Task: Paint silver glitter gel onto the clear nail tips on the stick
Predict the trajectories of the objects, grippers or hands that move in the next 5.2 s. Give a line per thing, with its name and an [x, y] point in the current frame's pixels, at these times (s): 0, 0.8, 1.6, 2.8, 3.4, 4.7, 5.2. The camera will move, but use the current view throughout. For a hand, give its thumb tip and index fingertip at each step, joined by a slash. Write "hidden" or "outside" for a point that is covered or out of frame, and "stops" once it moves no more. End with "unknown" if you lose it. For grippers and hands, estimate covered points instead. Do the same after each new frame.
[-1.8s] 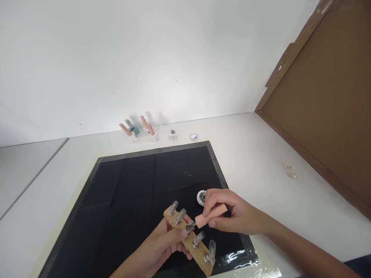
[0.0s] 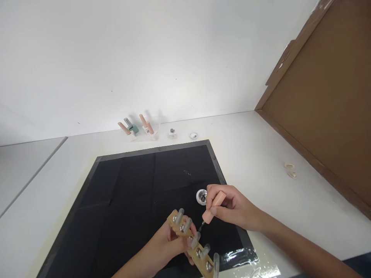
wooden stick with clear nail tips: [191, 244] [194, 242] [190, 239] [184, 234] stops
peach-handled gel brush: [213, 208] [211, 219] [209, 210] [213, 213] [213, 212] stops
left hand: [197, 241]/[193, 235] [200, 237]/[194, 233] [196, 234]/[191, 229] [187, 222]/[186, 216] [188, 223]/[187, 218] [188, 224]/[186, 218] [190, 229]/[187, 221]
right hand: [208, 212]/[210, 217] [208, 220]/[207, 225] [206, 208]/[204, 211] [209, 215]/[205, 221] [210, 218]/[206, 221] [210, 213]/[208, 220] [210, 211]/[208, 215]

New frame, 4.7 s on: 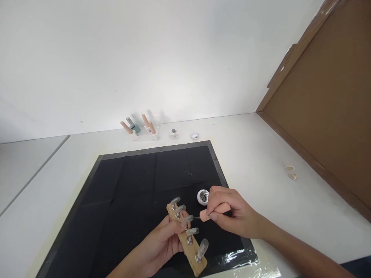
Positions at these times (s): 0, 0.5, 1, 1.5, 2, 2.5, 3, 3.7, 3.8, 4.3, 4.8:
wooden stick with clear nail tips: [185, 235] [186, 236] [189, 241] [190, 242] [190, 243] [189, 240] [185, 228] [180, 231] [180, 230] [176, 227] [178, 225]
peach-handled gel brush: [213, 212] [212, 210] [212, 213] [209, 216] [213, 209] [212, 217] [217, 199] [219, 190] stops
left hand: [188, 223]/[186, 218] [190, 228]/[187, 221] [194, 235]/[190, 227] [196, 240]/[188, 234] [194, 244]/[189, 236] [196, 241]/[190, 233] [186, 222]/[186, 219] [182, 222]/[184, 217] [181, 222]/[184, 218] [179, 227]/[183, 218] [180, 221]/[185, 222]
right hand: [210, 214]/[208, 221] [210, 211]/[208, 215] [209, 212]/[207, 216] [206, 215]/[206, 220] [207, 208]/[210, 219] [208, 214]/[210, 221] [211, 193]/[213, 202] [215, 183]/[216, 192] [215, 181]/[216, 189] [212, 181]/[212, 189] [219, 181]/[212, 186]

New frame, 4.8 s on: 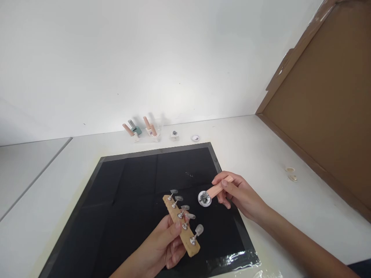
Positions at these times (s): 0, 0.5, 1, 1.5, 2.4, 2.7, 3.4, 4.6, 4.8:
peach-handled gel brush: [219, 188] [213, 201] [207, 208] [206, 211] [206, 213] [206, 214] [209, 210] [215, 204] [211, 213]
left hand: [183, 219]/[187, 221] [190, 224]/[188, 222] [190, 223]/[186, 223] [189, 220]/[186, 219] [190, 226]/[187, 225] [190, 226]/[186, 225] [193, 227]/[187, 228] [199, 231]/[189, 227] [200, 230]/[190, 227]
right hand: [220, 180]/[213, 185] [215, 205]/[212, 202] [208, 211]/[202, 208] [209, 216]/[198, 216] [207, 217]/[198, 214] [209, 220]/[202, 219] [214, 214]/[208, 216] [214, 211]/[210, 209] [213, 218]/[209, 211]

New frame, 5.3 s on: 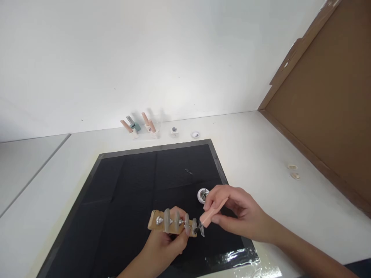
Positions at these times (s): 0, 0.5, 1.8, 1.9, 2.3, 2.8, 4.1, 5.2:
wooden stick with clear nail tips: [174, 224] [173, 232] [174, 239] [174, 240] [172, 227] [171, 220] [183, 226] [188, 240]
peach-handled gel brush: [212, 212] [211, 206] [209, 223] [207, 216] [207, 220] [207, 217] [213, 195] [206, 209]
left hand: [194, 227]/[187, 228] [187, 226]/[186, 234] unknown
right hand: [214, 217]/[214, 214] [213, 212]/[213, 214] [213, 225]/[211, 235] [211, 220]/[208, 227] [211, 224]/[210, 230] [211, 220]/[212, 222] [215, 197]/[217, 197] [209, 213]/[208, 211]

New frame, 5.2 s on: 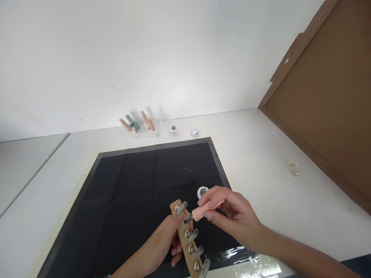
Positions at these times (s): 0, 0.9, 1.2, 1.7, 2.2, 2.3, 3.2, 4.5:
wooden stick with clear nail tips: [187, 239] [186, 239] [185, 239] [188, 239] [187, 239] [187, 239] [188, 241] [175, 221]
peach-handled gel brush: [206, 209] [206, 207] [208, 201] [206, 209] [210, 205] [209, 204] [206, 204] [213, 193]
left hand: [185, 208]/[190, 230] [184, 208]/[191, 231] [183, 209]/[190, 232] [184, 211]/[191, 233] [184, 210]/[192, 231] [184, 211]/[192, 231] [184, 211]/[193, 234] [188, 231]/[179, 212]
right hand: [208, 213]/[208, 211] [210, 210]/[209, 212] [212, 205]/[211, 208] [210, 213]/[208, 218] [216, 207]/[215, 212] [214, 205]/[214, 208] [207, 203]/[209, 204] [215, 195]/[215, 189]

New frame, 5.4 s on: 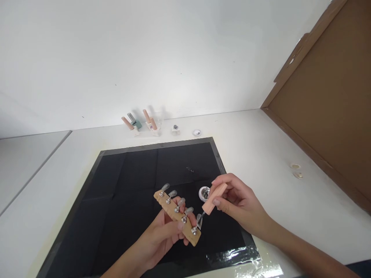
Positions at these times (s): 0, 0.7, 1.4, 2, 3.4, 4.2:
wooden stick with clear nail tips: [177, 216] [175, 213] [175, 211] [177, 212] [175, 209] [174, 209]
peach-handled gel brush: [214, 199] [213, 201] [212, 207] [210, 208] [209, 217] [212, 216]
left hand: [186, 223]/[182, 210] [194, 229]/[182, 206] [196, 226]/[181, 207] [198, 227]/[183, 208] [198, 224]/[182, 207] [197, 223]/[181, 207]
right hand: [212, 197]/[212, 188] [215, 205]/[212, 200] [216, 210]/[211, 210] [212, 210]/[208, 208] [206, 227]/[204, 223] [213, 223]/[210, 217]

